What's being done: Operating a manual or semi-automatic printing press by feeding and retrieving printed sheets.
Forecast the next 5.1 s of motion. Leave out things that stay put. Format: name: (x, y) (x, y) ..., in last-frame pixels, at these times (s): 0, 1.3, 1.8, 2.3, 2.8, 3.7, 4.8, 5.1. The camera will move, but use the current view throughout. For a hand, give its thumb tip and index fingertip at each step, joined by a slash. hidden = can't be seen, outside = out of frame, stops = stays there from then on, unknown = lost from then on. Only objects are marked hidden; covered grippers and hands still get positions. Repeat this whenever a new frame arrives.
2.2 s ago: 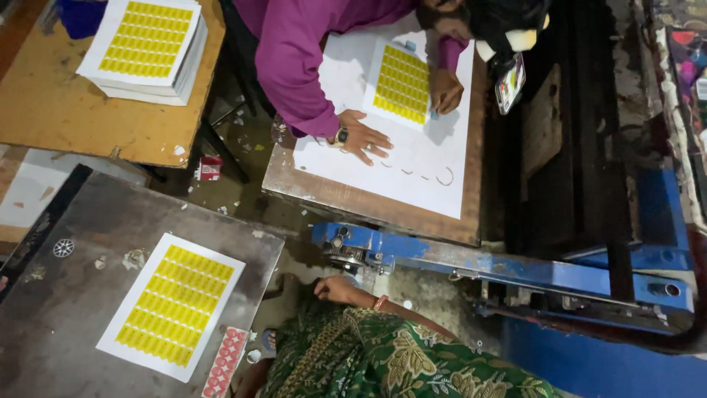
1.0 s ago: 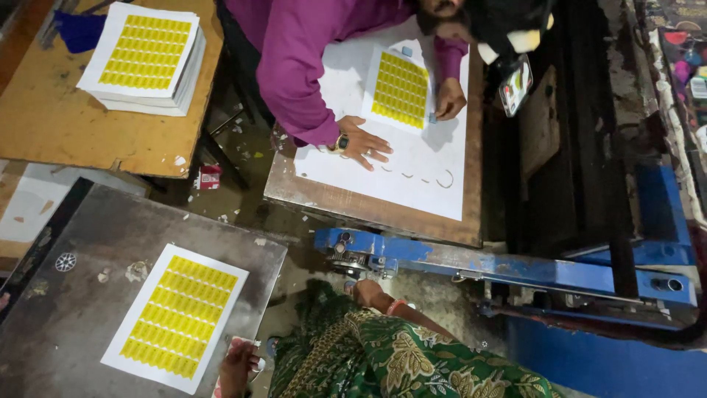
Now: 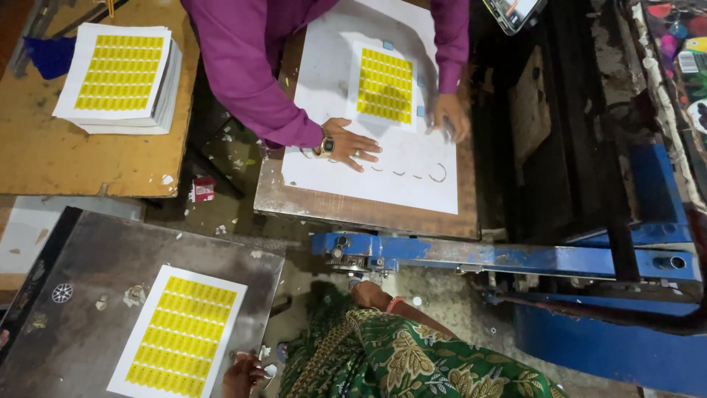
yellow label sheet: (386, 85) (386, 85) (317, 144) (263, 199) (186, 325) (207, 313) (175, 328) (175, 328)
left hand: (250, 350)/(253, 352) (254, 352)/(260, 358) (250, 344)/(260, 346) (266, 285)/(250, 273) (161, 368)/(157, 369) (128, 366)/(126, 355) (96, 382)/(93, 335) (204, 350)/(160, 331)
right hand: (355, 298)/(360, 299) (336, 305)/(332, 301) (303, 219)/(309, 182) (285, 253)/(266, 249) (245, 327)/(227, 309) (235, 300)/(227, 286) outside/(104, 363) (151, 336)/(130, 320)

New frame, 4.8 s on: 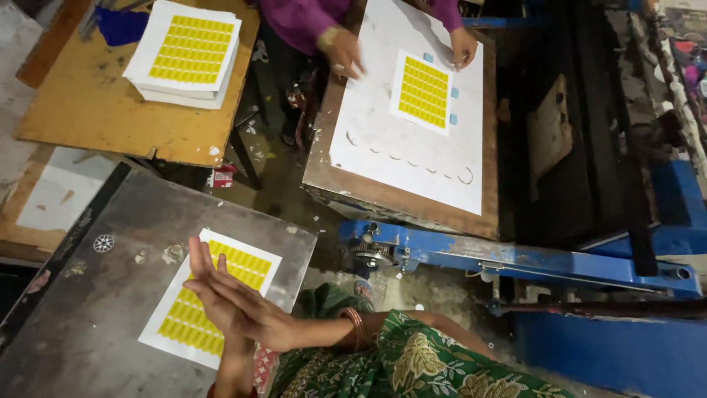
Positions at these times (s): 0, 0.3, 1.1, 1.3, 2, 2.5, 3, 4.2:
yellow label sheet: (423, 92) (423, 92) (423, 92) (423, 92) hidden hidden (490, 73) (221, 311)
left hand: (207, 286)/(199, 249) (293, 279)/(252, 257) (244, 264)/(266, 285) (275, 264)/(301, 254) (398, 258)/(380, 260) (363, 222)/(364, 213) (349, 246)/(348, 237) (172, 338)/(160, 329)
right hand: (230, 320)/(212, 273) (245, 260)/(230, 242) (290, 297)/(273, 298) (299, 292)/(285, 277) (373, 263)/(366, 254) (474, 171)/(471, 173) (443, 121)/(464, 108) (282, 293)/(267, 263)

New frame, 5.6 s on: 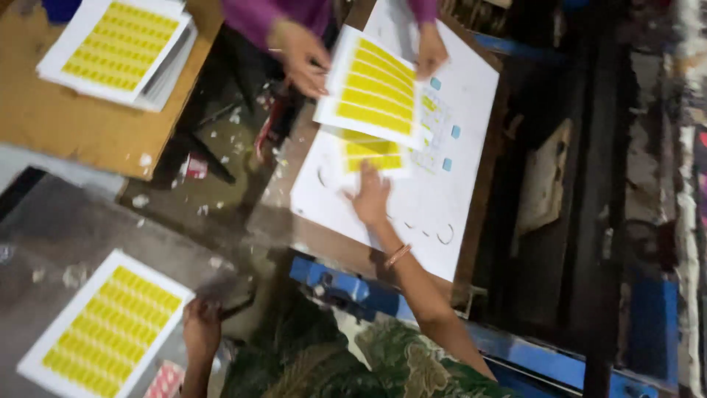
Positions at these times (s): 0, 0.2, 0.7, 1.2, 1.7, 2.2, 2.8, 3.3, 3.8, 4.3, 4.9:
yellow label sheet: (371, 151) (248, 186) (116, 326) (129, 332) (97, 343) (97, 343) (97, 343) hidden hidden hidden hidden
yellow label sheet: (376, 88) (376, 88) (376, 88) (376, 88) (376, 88) (376, 88) (193, 216) (62, 378) (102, 349) (87, 356) (87, 356)
yellow label sheet: (119, 45) (119, 45) (119, 45) (119, 45) (119, 45) (119, 45) (119, 45) hidden hidden hidden (386, 154)
left hand: (221, 299)/(209, 289) (238, 290)/(221, 278) (77, 350)/(82, 362) (68, 352)/(64, 341) (140, 311)/(125, 298) (210, 298)/(200, 287) (243, 290)/(215, 268) (48, 379)/(46, 375) (54, 363)/(54, 351) (185, 309)/(175, 293) (206, 315)/(197, 300)
right hand: (343, 193)/(367, 163) (279, 247)/(271, 217) (163, 340)/(143, 321) (191, 322)/(180, 290) (253, 286)/(254, 276) (495, 156)/(492, 153) (242, 251)/(232, 244) (173, 349)/(154, 324) (190, 321)/(178, 292) (309, 275)/(307, 276) (342, 192)/(367, 165)

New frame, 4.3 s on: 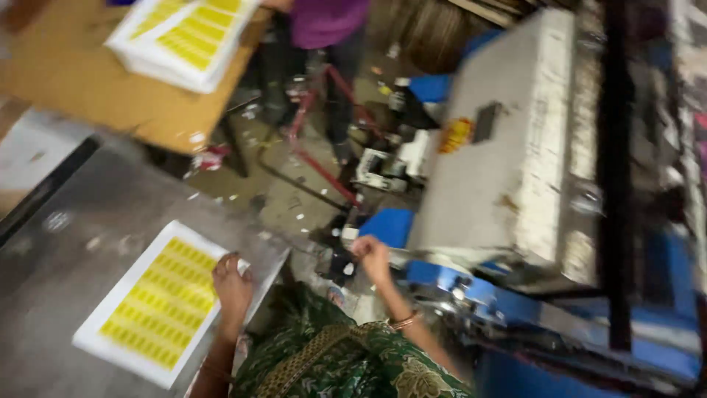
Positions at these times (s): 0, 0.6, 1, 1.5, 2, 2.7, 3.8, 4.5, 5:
yellow label sheet: hidden (432, 143) (263, 194) (163, 312) (167, 306) (163, 292) hidden hidden hidden
yellow label sheet: (201, 31) (201, 31) (201, 31) hidden hidden hidden (162, 293) (155, 311) (133, 311)
left hand: (245, 268)/(238, 253) (267, 274)/(261, 259) (275, 253)/(253, 236) (105, 329)/(93, 328) (106, 314)/(98, 306) (255, 263)/(251, 250) (104, 314)/(91, 305) (99, 323)/(97, 313) (230, 280)/(225, 263)
right hand: (359, 246)/(357, 246) (390, 174)/(414, 152) (269, 241)/(259, 231) (229, 312)/(210, 287) (248, 286)/(238, 262) (580, 194)/(557, 196) (194, 323)/(178, 302) (236, 294)/(232, 267) (460, 210)/(449, 220)

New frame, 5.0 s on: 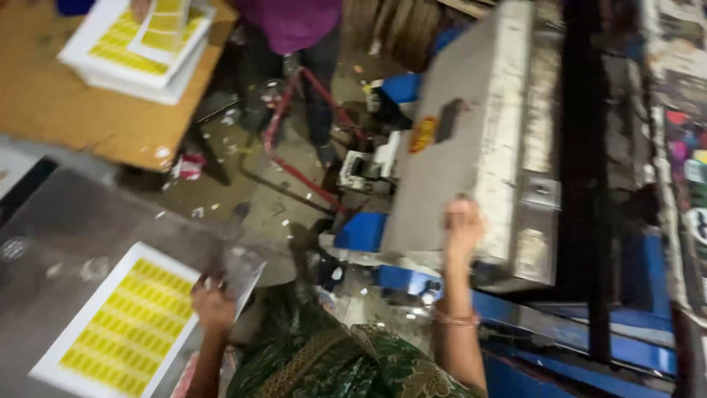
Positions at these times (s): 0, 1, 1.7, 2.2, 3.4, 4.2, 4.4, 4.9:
yellow label sheet: hidden (222, 222) (142, 327) (118, 334) (118, 334) hidden hidden hidden
yellow label sheet: (164, 24) (164, 24) hidden hidden (239, 210) (163, 321) (154, 325) (120, 336)
left hand: (226, 289)/(220, 271) (231, 279)/(210, 270) (89, 341)/(77, 331) (168, 308)/(154, 295) (247, 280)/(218, 262) (80, 348)/(79, 336) (71, 349)/(60, 340) (226, 296)/(214, 281)
right hand: (454, 204)/(444, 214) (225, 294)/(206, 279) (216, 308)/(208, 277) (291, 277)/(283, 269) (232, 277)/(219, 267) (215, 309)/(208, 279) (222, 309)/(214, 281) (440, 221)/(429, 227)

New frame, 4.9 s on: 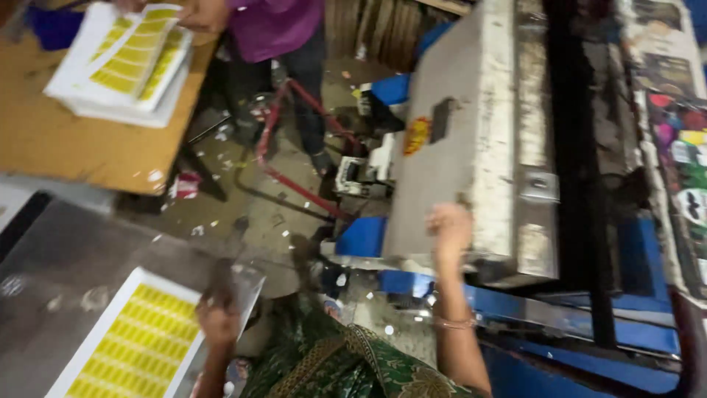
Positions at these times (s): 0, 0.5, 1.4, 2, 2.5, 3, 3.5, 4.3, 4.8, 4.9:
yellow label sheet: hidden (420, 128) (139, 351) (145, 344) (131, 356) (131, 356) (131, 356) hidden hidden hidden
yellow label sheet: (138, 52) (138, 52) hidden hidden hidden (398, 145) (208, 256) (124, 359) (110, 367) (110, 367)
left hand: (234, 300)/(222, 286) (249, 310)/(236, 296) (81, 377)/(76, 381) (69, 369)/(62, 356) (200, 318)/(184, 306) (254, 306)/(248, 292) (206, 303)/(185, 294) (89, 371)/(86, 361) (188, 327)/(173, 315) (206, 326)/(195, 311)
right hand: (436, 211)/(427, 218) (388, 169)/(408, 151) (196, 351)/(177, 330) (219, 323)/(203, 296) (438, 220)/(434, 224) (366, 196)/(389, 173) (203, 320)/(183, 305) (217, 327)/(204, 298) (307, 275)/(307, 275) (370, 245)/(372, 245)

